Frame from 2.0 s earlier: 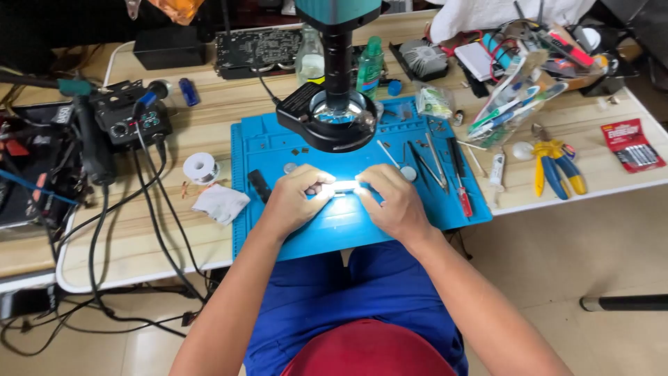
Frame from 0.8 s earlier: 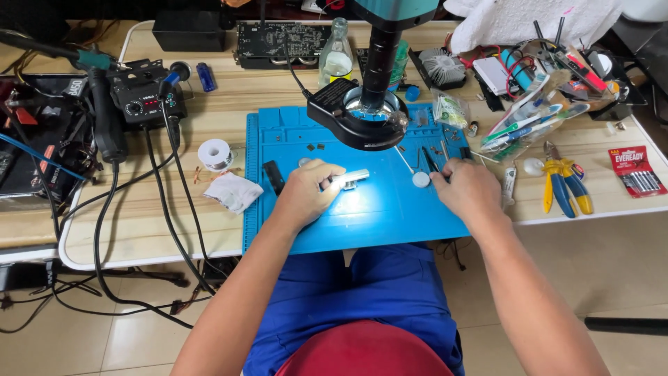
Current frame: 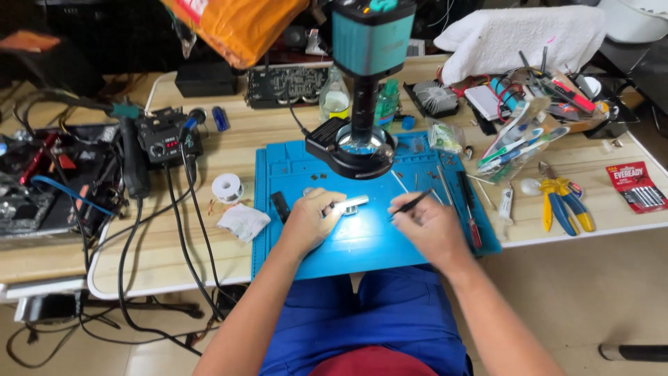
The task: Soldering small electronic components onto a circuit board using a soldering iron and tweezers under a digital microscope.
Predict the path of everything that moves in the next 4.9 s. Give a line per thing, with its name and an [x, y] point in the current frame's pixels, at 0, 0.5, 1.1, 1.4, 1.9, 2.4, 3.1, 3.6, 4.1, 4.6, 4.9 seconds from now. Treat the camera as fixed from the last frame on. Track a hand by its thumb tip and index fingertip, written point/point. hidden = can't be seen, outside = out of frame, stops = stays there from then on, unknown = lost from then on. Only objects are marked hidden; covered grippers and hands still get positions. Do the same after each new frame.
small silver metal device with spring: [349, 205] [350, 210] [348, 213] [348, 212] [350, 211] [350, 210] [350, 210] [356, 217] [351, 219] stops
black tweezers: [410, 204] [391, 210] [382, 208] [380, 207] [381, 205] [383, 204] [384, 203] [402, 197] [383, 189] stops
left hand: [340, 210]/[346, 200] [341, 215]/[346, 204] [342, 216]/[347, 207] [342, 215]/[347, 206] [343, 215]/[347, 206] [343, 215]/[347, 206] [344, 215]/[347, 206] [347, 224]/[348, 214] [348, 228]/[345, 219] stops
right hand: [395, 217]/[392, 201] [376, 220]/[375, 211] [368, 213]/[368, 207] [368, 215]/[366, 210] [367, 213]/[368, 211] [366, 212]/[368, 209] [368, 212]/[368, 210] [381, 202]/[374, 201] [367, 202]/[363, 195] stops

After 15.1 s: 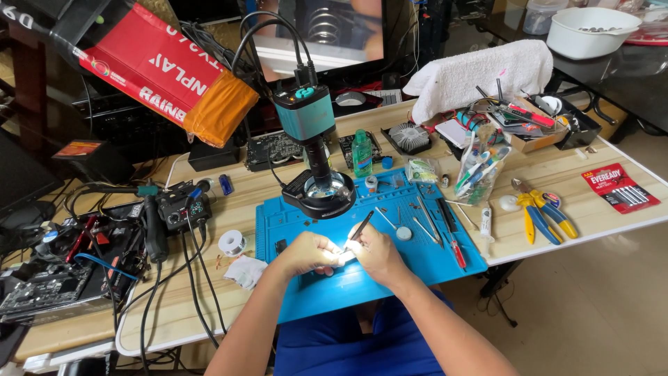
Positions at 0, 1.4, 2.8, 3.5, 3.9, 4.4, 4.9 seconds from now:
black tweezers: [360, 229] [361, 229] [380, 238] [368, 237] stops
left hand: [344, 263]/[342, 257] [341, 265]/[340, 249] [335, 255]/[336, 249] stops
right hand: [350, 243]/[351, 239] [353, 242]/[353, 232] [364, 243]/[365, 238] [359, 249]/[357, 245] stops

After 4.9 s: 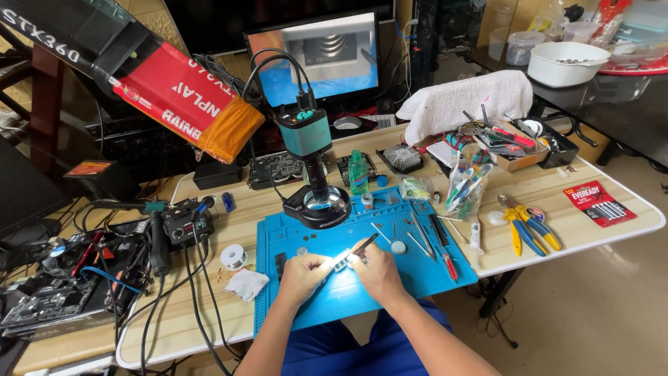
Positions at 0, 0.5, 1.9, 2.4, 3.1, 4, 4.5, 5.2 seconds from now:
black tweezers: [362, 248] [358, 250] [358, 249] [358, 248] [359, 249] [358, 250] [360, 250] [382, 235]
right hand: [355, 256]/[354, 254] [352, 257]/[353, 255] [351, 257]/[353, 255] [352, 256]/[354, 256] [352, 257]/[354, 256] [352, 257]/[354, 256] [354, 257]/[355, 256] [363, 241]/[366, 242]

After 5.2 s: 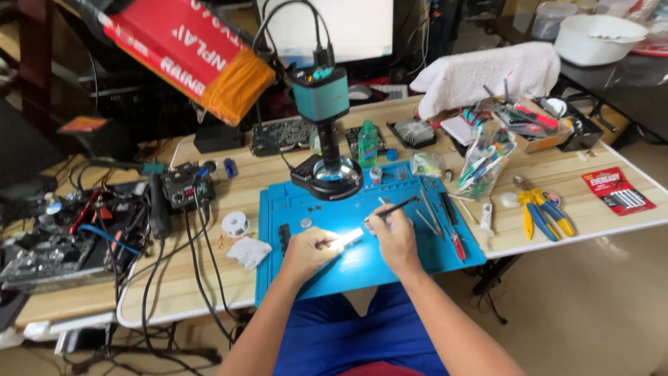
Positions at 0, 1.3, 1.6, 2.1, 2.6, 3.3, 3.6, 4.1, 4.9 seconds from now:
black tweezers: [390, 211] [367, 217] [365, 215] [363, 215] [364, 215] [364, 215] [364, 215] [362, 213] [368, 212]
right hand: [370, 217]/[372, 217] [354, 229]/[354, 224] [353, 229]/[353, 225] [354, 230]/[353, 227] [355, 229]/[354, 227] [355, 230]/[354, 228] [354, 229]/[353, 228] [354, 230]/[353, 228] [356, 225]/[356, 220]

